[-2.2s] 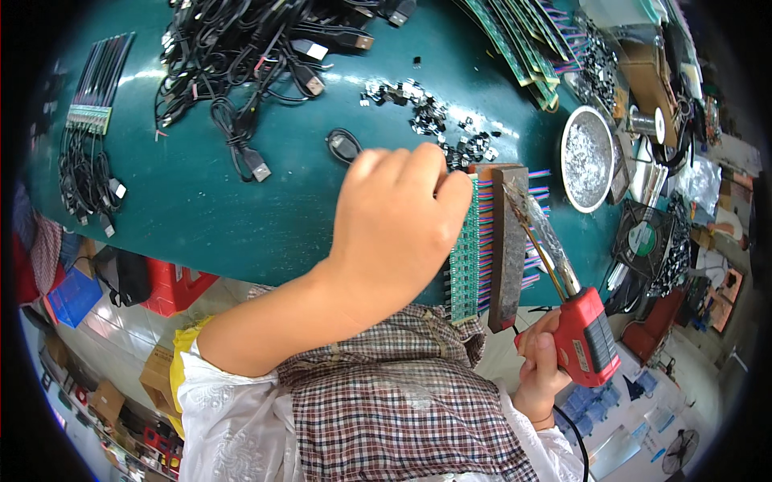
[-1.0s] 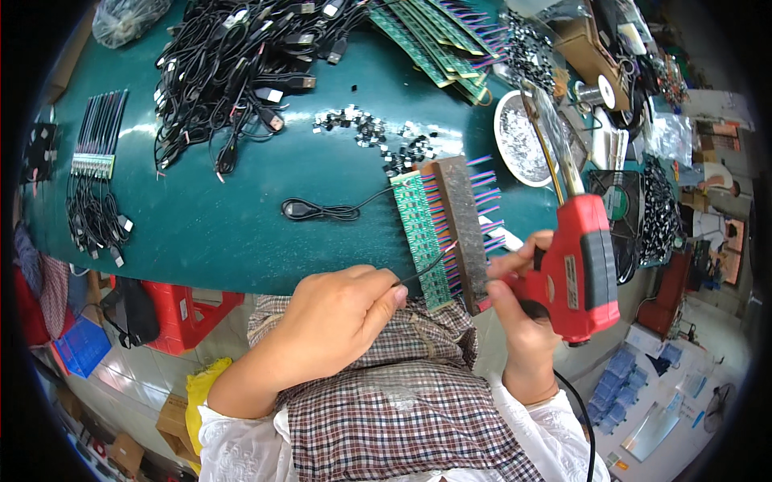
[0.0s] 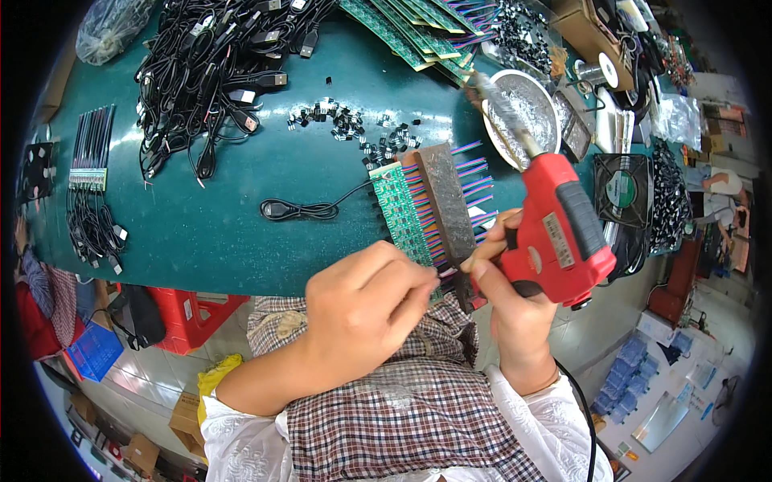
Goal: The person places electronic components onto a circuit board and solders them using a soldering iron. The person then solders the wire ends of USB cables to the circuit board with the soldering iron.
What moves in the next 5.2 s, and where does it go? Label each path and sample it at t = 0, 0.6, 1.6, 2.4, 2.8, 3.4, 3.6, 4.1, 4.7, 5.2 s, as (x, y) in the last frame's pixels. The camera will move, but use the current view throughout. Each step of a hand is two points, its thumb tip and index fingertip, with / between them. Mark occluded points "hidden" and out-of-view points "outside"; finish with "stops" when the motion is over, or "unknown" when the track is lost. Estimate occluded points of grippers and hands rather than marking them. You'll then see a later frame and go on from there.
red soldering gun: (551, 190) (548, 194) (516, 286) (520, 286) (522, 288) (532, 286) (533, 287) (526, 292) (533, 291) (543, 282)
black USB cable: (442, 277) (436, 267) (370, 177) hidden hidden hidden hidden (264, 188) (265, 187) (293, 199)
left hand: (428, 285)/(423, 280) (409, 276)/(410, 268) (376, 182)/(371, 176) (374, 177)/(367, 172) (378, 178)/(367, 172) (376, 178)/(366, 173) (375, 178)/(366, 173) (377, 190)/(372, 183) (374, 189)/(370, 184) (374, 201)/(358, 189)
right hand: (471, 268)/(502, 218) (457, 278)/(494, 216) (481, 322)/(495, 297) (482, 325)/(493, 304) (482, 326)/(494, 306) (489, 326)/(495, 306) (490, 328)/(496, 307) (485, 336)/(490, 313) (489, 334)/(494, 315) (501, 315)/(515, 305)

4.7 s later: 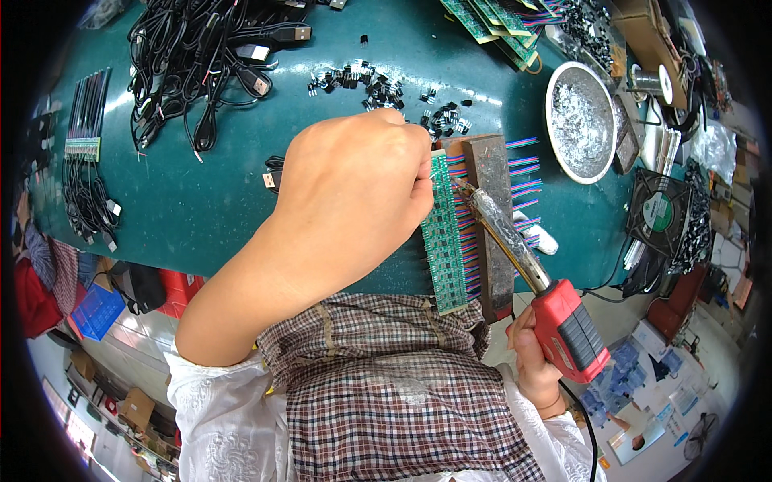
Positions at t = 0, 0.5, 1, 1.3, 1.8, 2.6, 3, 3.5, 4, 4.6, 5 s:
red soldering gun: (556, 302) (569, 298) (577, 299) (595, 286) (574, 260) (552, 220) (574, 227) (596, 275) (545, 302) (543, 300) (556, 303)
black USB cable: (275, 167) (310, 188) stops
black USB cable: hidden (203, 132) (210, 159) (298, 257) (414, 282) (444, 269) (408, 250) (405, 206) stops
left hand: (406, 175)/(403, 169) (407, 192)/(390, 176) (218, 180)/(213, 127) (333, 258)/(353, 224) (415, 284)/(410, 271) (437, 279)/(431, 274) (425, 242)/(422, 238) (413, 196)/(407, 197) (409, 194)/(403, 197) stops
right hand: (504, 339)/(512, 321) (522, 325)/(536, 316) (529, 328)/(540, 318) (536, 312)/(554, 298) (471, 302)/(529, 259) (479, 289)/(518, 243) (484, 294)/(508, 262) (520, 324)/(544, 288) (498, 342)/(504, 320) (495, 342)/(501, 319) (504, 339)/(513, 314)

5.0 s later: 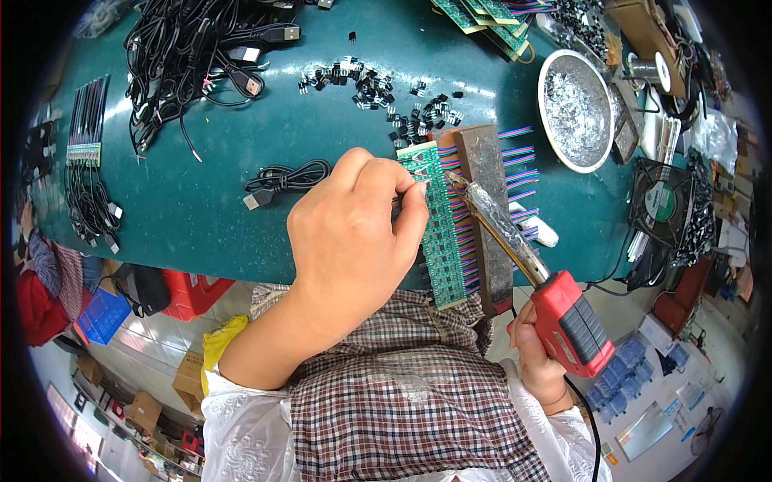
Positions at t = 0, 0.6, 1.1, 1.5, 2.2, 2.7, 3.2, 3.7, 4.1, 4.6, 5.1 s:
red soldering gun: (558, 296) (563, 302) (593, 296) (595, 295) (559, 310) (539, 309) (551, 308) (567, 301) (571, 298) (589, 305) (588, 267)
black USB cable: (398, 201) (406, 194) (292, 206) (300, 209) (405, 200) (404, 201) (406, 202) (290, 248) (284, 239) stops
black USB cable: hidden hidden hidden hidden hidden hidden hidden hidden (153, 119) (69, 157) (400, 262)
left hand: (407, 187)/(395, 191) (410, 188)/(399, 186) (426, 182)/(425, 176) (436, 185)/(431, 182) (408, 191)/(399, 190) (407, 189)/(397, 192) (406, 190)/(399, 192) (413, 207)/(406, 202) (169, 149)/(179, 129) unknown
right hand: (506, 335)/(515, 308) (505, 338)/(513, 313) (543, 325)/(552, 296) (550, 322)/(559, 293) (507, 343)/(514, 322) (495, 346)/(503, 324) (498, 343)/(504, 325) (514, 333)/(522, 323) (523, 326)/(533, 320) (539, 327)/(549, 317) (492, 326)/(524, 268)

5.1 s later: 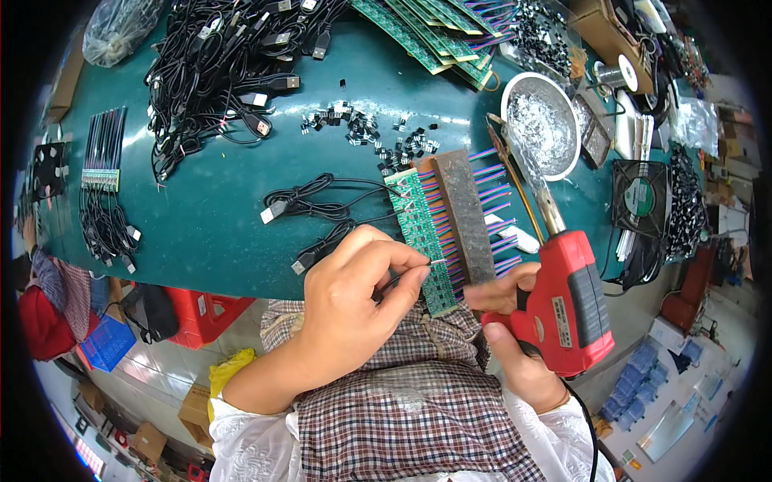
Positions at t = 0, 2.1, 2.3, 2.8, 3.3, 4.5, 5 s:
red soldering gun: (564, 263) (529, 314) (527, 312) (539, 316) (533, 320) (551, 311) (548, 310)
black USB cable: (392, 275) (386, 231) (389, 231) (392, 229) (393, 233) (340, 258) (340, 258)
left hand: (418, 272)/(416, 260) (396, 221)/(392, 217) (399, 223)/(393, 221) (395, 220)/(393, 217) (400, 223)/(391, 222) (249, 149)/(248, 133) (144, 144)/(139, 132)
right hand: (481, 329)/(504, 272) (491, 352)/(493, 332) (489, 350)/(492, 330) (494, 353)/(500, 331) (491, 360)/(497, 337) (510, 341)/(513, 339) (508, 341)/(507, 341)

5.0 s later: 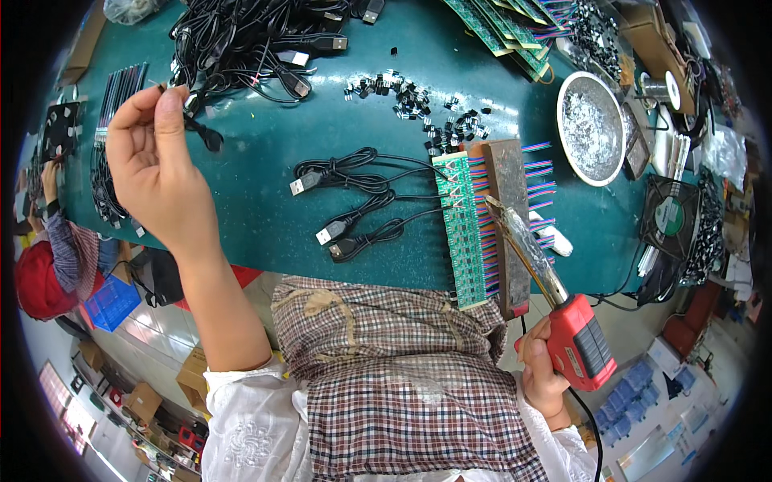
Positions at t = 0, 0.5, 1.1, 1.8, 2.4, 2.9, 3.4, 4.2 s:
red soldering gun: (572, 317) (589, 300) (566, 271) (573, 271) (552, 277) (585, 306) (547, 326) (557, 329)
black USB cable: (197, 124) (408, 251) (428, 259) (429, 263) (465, 275) (448, 218) stops
left hand: (167, 97)/(162, 84) (437, 243)/(436, 236) (449, 255)/(445, 249) (454, 256)/(448, 251) (456, 279)/(456, 270) (438, 220)/(437, 213) stops
right hand: (528, 342)/(527, 342) (516, 344)/(536, 315) (476, 353)/(525, 246) (484, 346)/(525, 240) (472, 333)/(509, 258) (515, 351)/(542, 311) (506, 354)/(514, 337) (511, 355)/(519, 341)

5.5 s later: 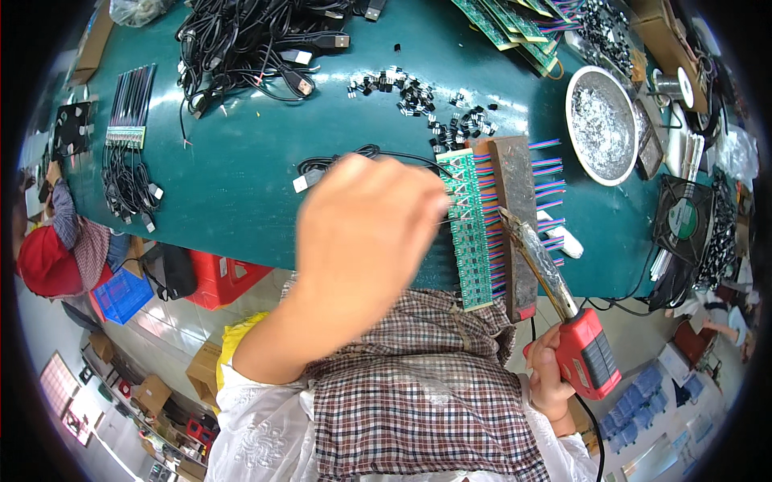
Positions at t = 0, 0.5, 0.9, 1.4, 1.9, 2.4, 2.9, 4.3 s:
red soldering gun: (580, 330) (578, 328) (586, 325) (578, 253) (613, 263) (575, 278) (577, 330) (558, 344)
black USB cable: hidden (197, 93) (303, 231) (490, 298) (453, 297) (436, 280) (433, 231) (459, 230)
left hand: (432, 199)/(428, 192) (194, 102)/(186, 105) (364, 190)/(363, 186) (476, 300)/(480, 291) (472, 296)/(470, 288) (461, 270)/(461, 265) (446, 229)/(445, 222) (443, 228)/(444, 222)
right hand: (535, 352)/(542, 346) (535, 348)/(535, 352) (534, 348)/(544, 343) (492, 313)/(538, 267) (517, 300)/(559, 262) (487, 322)/(489, 297) (516, 363)/(527, 347) (514, 366)/(522, 351)

